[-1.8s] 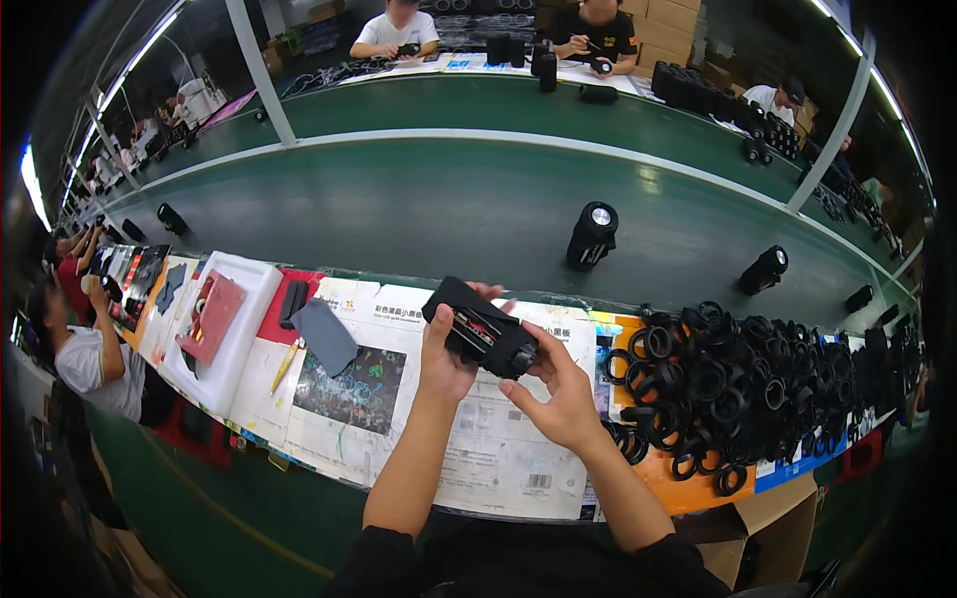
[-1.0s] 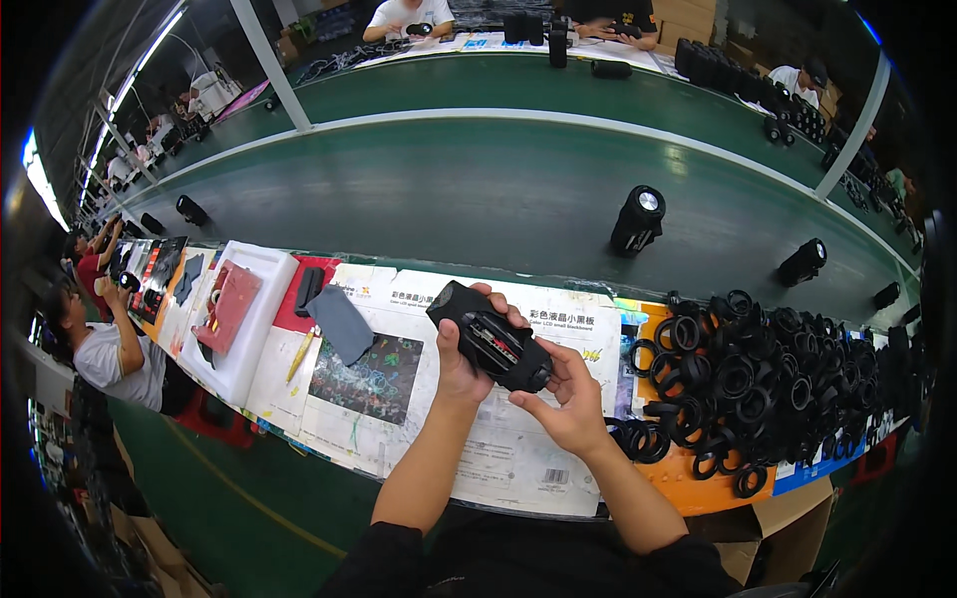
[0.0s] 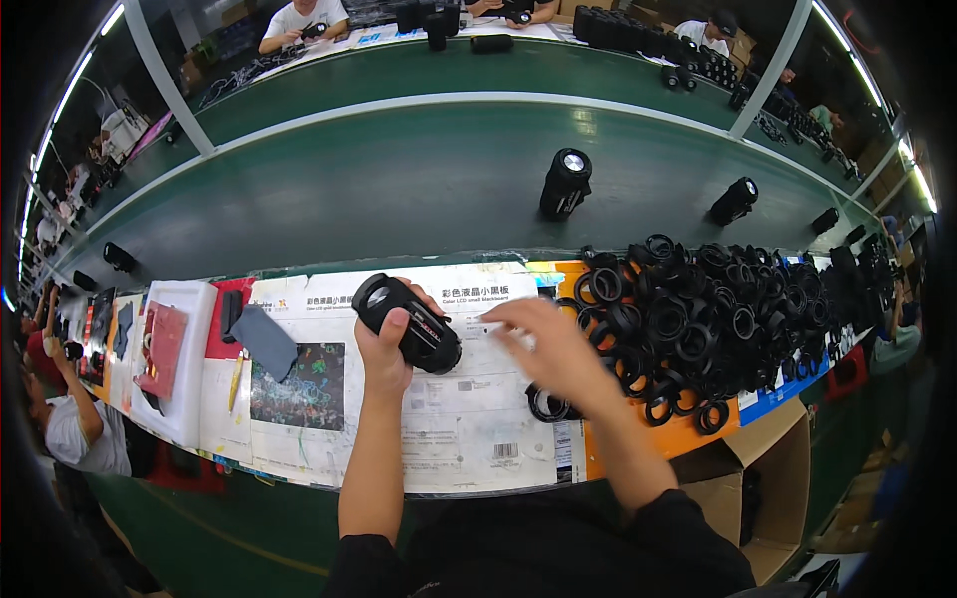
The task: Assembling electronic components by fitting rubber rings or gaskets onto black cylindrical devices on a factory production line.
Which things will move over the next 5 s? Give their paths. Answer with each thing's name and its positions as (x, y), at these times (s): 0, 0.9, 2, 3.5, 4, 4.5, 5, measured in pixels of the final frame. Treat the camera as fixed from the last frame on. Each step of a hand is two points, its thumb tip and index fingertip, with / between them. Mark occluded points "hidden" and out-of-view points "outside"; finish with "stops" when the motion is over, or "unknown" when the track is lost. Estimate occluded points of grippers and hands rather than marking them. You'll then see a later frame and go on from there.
black cylindrical speaker: (408, 324) (446, 323) (449, 319) (467, 321) (461, 320) (470, 327) (471, 325)
black rubber ring: hidden (502, 339) (505, 347) (465, 303) (455, 303) (427, 294) (402, 286)
left hand: (401, 308)/(408, 284) (445, 325)/(444, 276) (446, 313)/(441, 272) (488, 343)/(472, 281) (487, 337)/(467, 282) (496, 343)/(488, 311) (498, 336)/(485, 307)
right hand: (498, 337)/(489, 319) (522, 371)/(513, 348) (520, 362)/(512, 352) (509, 320)/(451, 317) (499, 316)/(440, 314) (402, 276)/(414, 277) (414, 282)/(420, 284)

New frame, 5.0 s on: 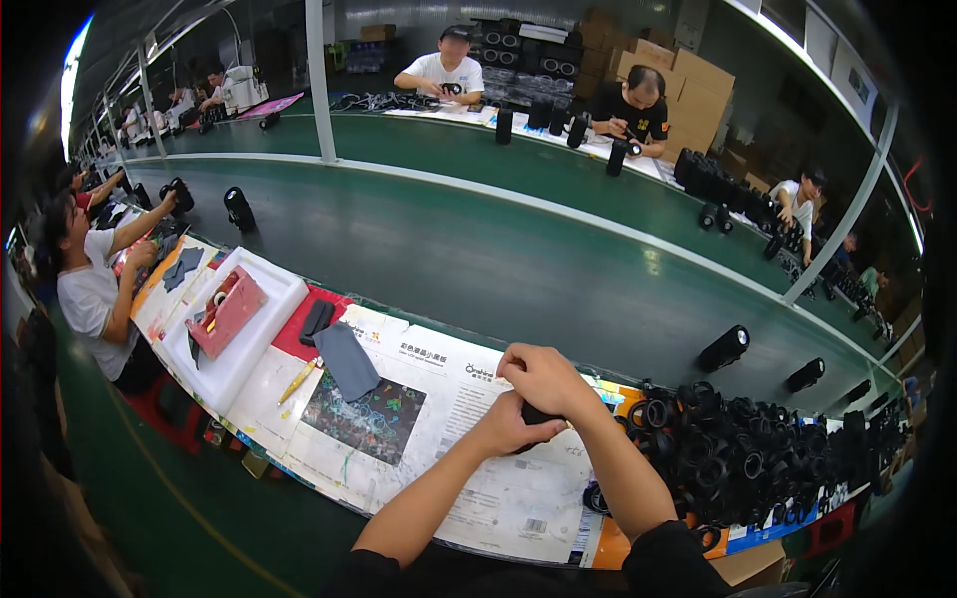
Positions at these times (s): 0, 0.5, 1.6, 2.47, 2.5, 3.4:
black cylindrical speaker: (535, 416) (497, 387) (505, 408) (604, 275) (596, 267) (652, 329)
black rubber ring: (500, 367) (480, 354) (490, 377) (550, 264) (544, 259) hidden
left hand: (562, 430)/(553, 405) (448, 350)/(492, 343) (502, 378)/(508, 370) (499, 362)/(503, 363) (503, 363)/(505, 364) (480, 358)/(488, 367)
right hand: (508, 367)/(507, 369) (537, 407)/(549, 376) (555, 425)/(534, 411) (626, 281)/(648, 258) (614, 257)/(646, 233) (614, 272)/(626, 253)

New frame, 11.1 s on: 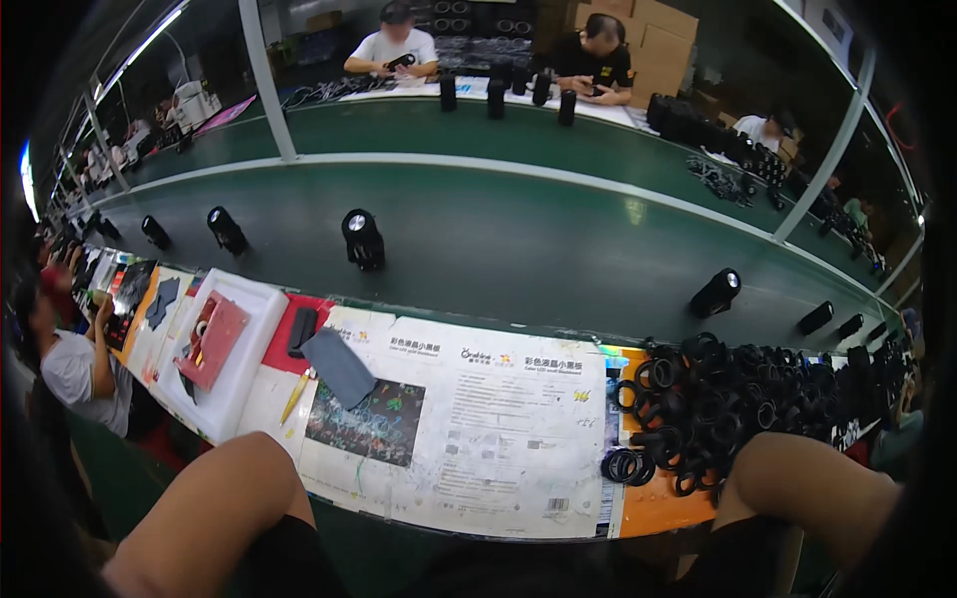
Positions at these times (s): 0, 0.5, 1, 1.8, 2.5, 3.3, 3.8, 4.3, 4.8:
black cylindrical speaker: (362, 239) (362, 239) (362, 239) (468, 291) (519, 383) (515, 385) (515, 393) (519, 393) (523, 393)

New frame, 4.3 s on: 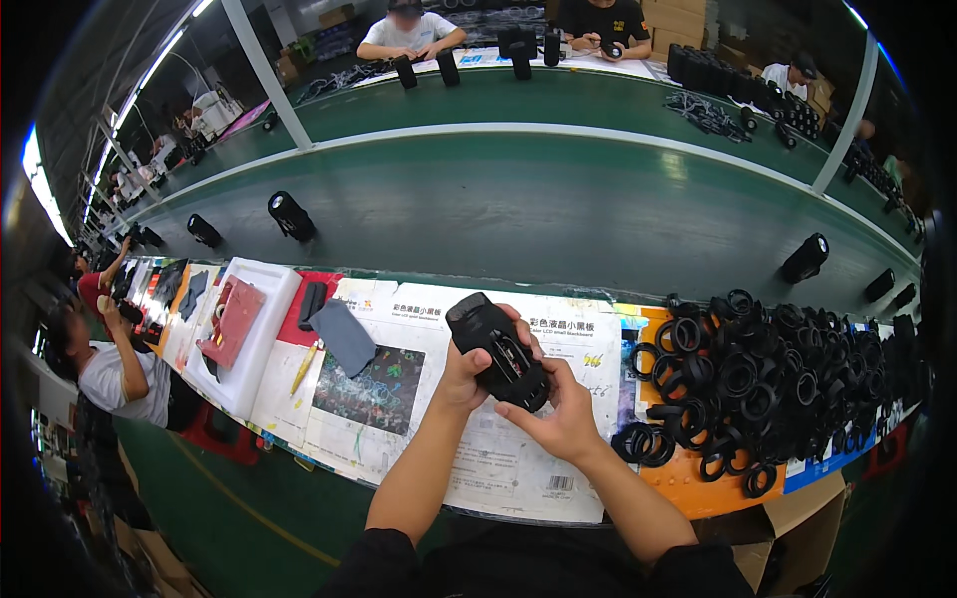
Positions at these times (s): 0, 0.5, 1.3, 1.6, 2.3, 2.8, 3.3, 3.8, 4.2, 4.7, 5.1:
black cylindrical speaker: (498, 353) (505, 354) (506, 352) (501, 355) (516, 355) (522, 355) (524, 357) (530, 363) (528, 365) (529, 363) (534, 371)
black rubber ring: hidden hidden hidden hidden (681, 292) (574, 369) (579, 370) (547, 324) (540, 328) (537, 329) (513, 316)
left hand: (487, 354)/(512, 312) (509, 355)/(522, 319) (506, 347)/(518, 320) (511, 353)/(519, 326) (540, 360)/(535, 316) (537, 352)/(530, 312) (525, 350)/(538, 313) (546, 359)/(551, 317) (545, 361)/(550, 318) (550, 367)/(547, 317) (564, 380)/(560, 333)
right hand: (502, 408)/(535, 362) (504, 407)/(537, 362) (498, 400)/(528, 367) (595, 364)/(593, 348) (669, 298)/(679, 281) (582, 380)/(573, 358) (588, 393)/(587, 380) (564, 348)/(558, 336) (559, 354)/(525, 334) (559, 352)/(518, 339) (488, 303)/(497, 303)

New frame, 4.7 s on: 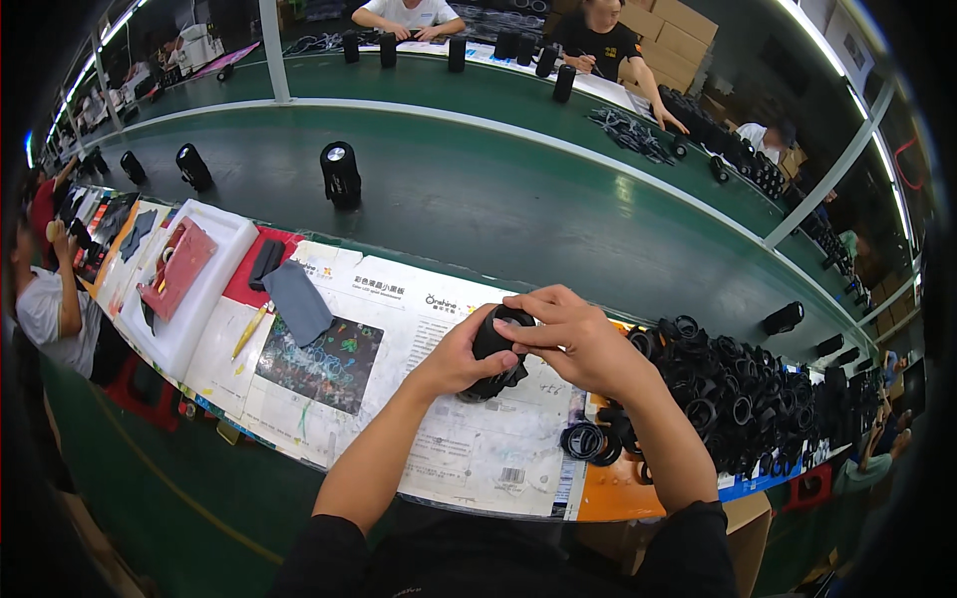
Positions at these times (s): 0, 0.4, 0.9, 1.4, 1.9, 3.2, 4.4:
black cylindrical speaker: (498, 353) (502, 361) (495, 363) (459, 316) (506, 324) (555, 219) (590, 218)
black cylindrical speaker: (341, 176) (341, 176) (341, 176) (341, 176) (341, 176) (341, 176) (453, 192)
black rubber ring: (513, 320) (489, 305) (462, 287) (437, 271) (502, 280) (513, 211) hidden
left hand: (516, 359)/(512, 312) (527, 374)/(522, 329) (526, 374)/(521, 333) (428, 281)/(456, 259) (484, 304)/(492, 269) (443, 174)/(483, 170) (467, 202)/(451, 162)
right hand: (529, 346)/(495, 327) (470, 287)/(473, 290) (469, 285)/(466, 284) (502, 332)/(485, 322) (520, 331)/(482, 337) (605, 195)/(587, 211) (591, 205)/(610, 186)

